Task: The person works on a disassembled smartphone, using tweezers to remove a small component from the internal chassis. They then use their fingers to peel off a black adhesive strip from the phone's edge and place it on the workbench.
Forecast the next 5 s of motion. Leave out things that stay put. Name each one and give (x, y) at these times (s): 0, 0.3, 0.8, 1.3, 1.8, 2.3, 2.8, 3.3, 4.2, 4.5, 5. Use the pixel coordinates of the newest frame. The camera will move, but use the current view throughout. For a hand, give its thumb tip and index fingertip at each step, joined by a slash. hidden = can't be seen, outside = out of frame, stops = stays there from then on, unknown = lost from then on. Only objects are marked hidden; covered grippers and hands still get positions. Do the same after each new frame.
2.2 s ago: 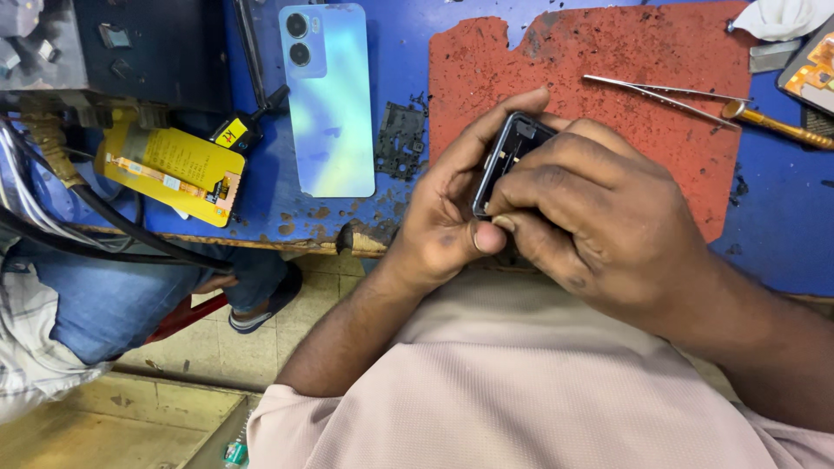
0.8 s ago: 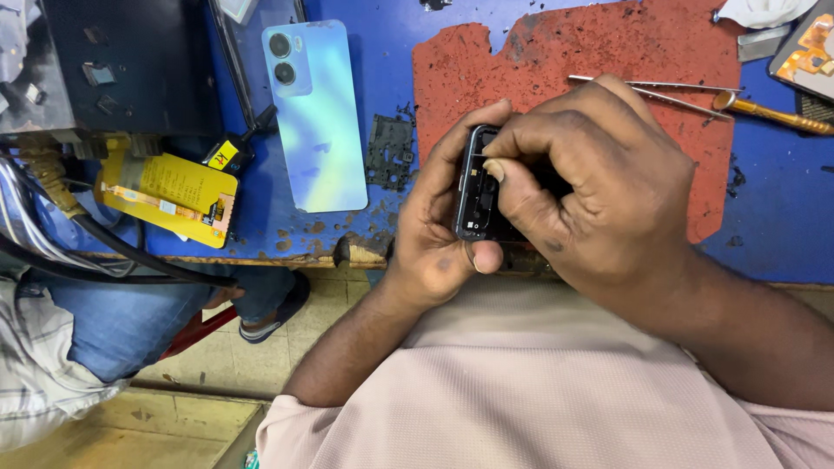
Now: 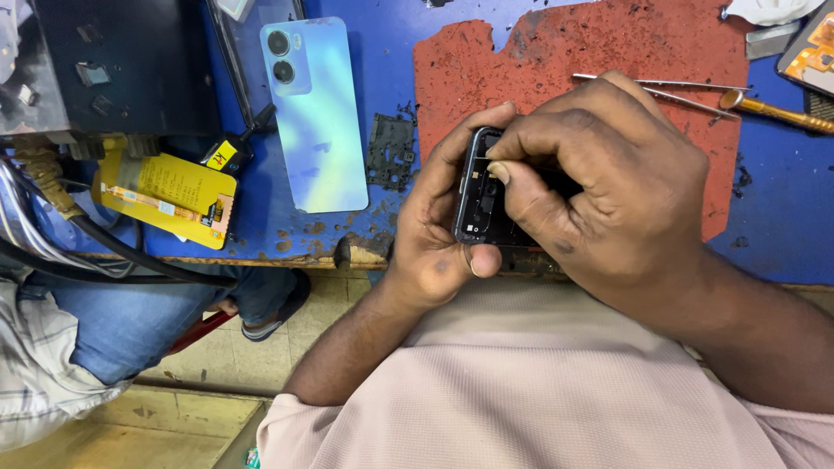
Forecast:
black smartphone chassis: (495, 195) (500, 202) (498, 202) (490, 195) (492, 162) (486, 165) (488, 245) (494, 235) (483, 184) (480, 170) (469, 156)
thin metal blade: (482, 159) (490, 140) (486, 145) (482, 149) (461, 208) hidden hidden hidden hidden hidden hidden
left hand: (496, 263)/(492, 122) (502, 268)/(494, 118) (505, 276)/(491, 129) (499, 261)/(489, 120) (478, 246)/(498, 107) (469, 251)/(502, 114) (397, 195)/(493, 74) (415, 129)/(521, 119) (408, 84)/(515, 87) (398, 61)/(509, 69) (384, 44)/(492, 41)
right hand: (496, 161)/(510, 145) (511, 146)/(524, 139) (498, 145)/(536, 139) (490, 156)/(510, 143) (469, 219)/(485, 198) (460, 225)/(472, 205) (468, 152)/(476, 134) (480, 138)/(478, 133) (455, 192)/(463, 177) (448, 225)/(452, 209) (441, 280)/(436, 264)

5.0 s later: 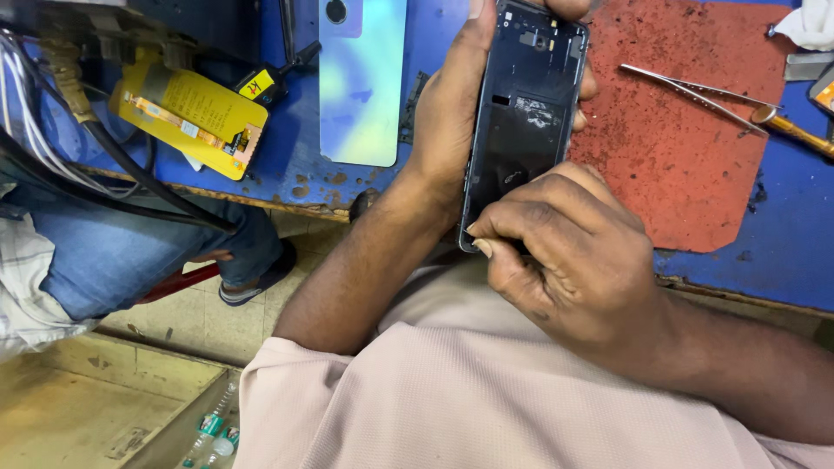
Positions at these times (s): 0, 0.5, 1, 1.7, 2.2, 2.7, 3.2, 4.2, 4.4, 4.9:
black smartphone chassis: (524, 128) (520, 139) (555, 179) (596, 131) (569, 160) (545, 166) (555, 162) (542, 164) stops
thin metal blade: hidden (516, 196) (647, 81) (709, 106) (558, 109) hidden hidden (537, 119) hidden hidden
left hand: outside/(570, 17) (486, 3)/(580, 34) (541, 38)/(627, 56) (546, 213)/(507, 57) (567, 219)/(536, 84) (550, 223)/(522, 101) (550, 216)/(523, 103) (527, 194)/(523, 98) (527, 192)/(523, 102) (541, 203)/(525, 108)
right hand: (482, 243)/(485, 223) (543, 190)/(553, 178) (686, 108)/(665, 110) (730, 144)/(714, 147) (576, 119)/(590, 108) (555, 114)/(570, 100) (544, 127)/(556, 116) (547, 125)/(564, 108) stops

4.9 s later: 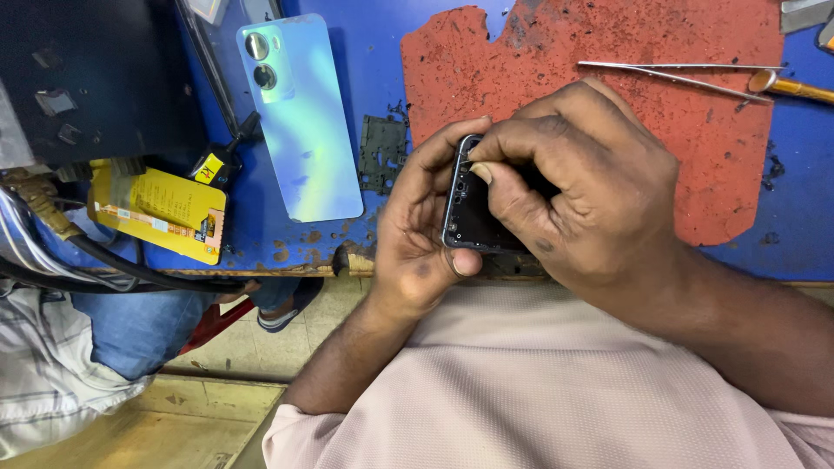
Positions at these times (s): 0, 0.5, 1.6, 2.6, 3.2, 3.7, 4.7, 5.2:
black smartphone chassis: (485, 203) (487, 204) (482, 206) (487, 210) (487, 211) (493, 213) (522, 197) (508, 182)
thin metal blade: hidden hidden hidden hidden hidden hidden (676, 150) (674, 173)
left hand: (480, 262)/(469, 132) (481, 255)/(467, 130) (479, 258)/(465, 135) (481, 266)/(470, 137) (480, 267)/(468, 138) (483, 277)/(472, 139) (482, 279)/(437, 137) (492, 271)/(413, 116)
right hand: (481, 167)/(492, 150) (488, 142)/(504, 132) (482, 158)/(496, 144) (496, 165)/(505, 147) (490, 148)/(516, 143) (511, 156)/(541, 156) (683, 164)/(699, 165) outside

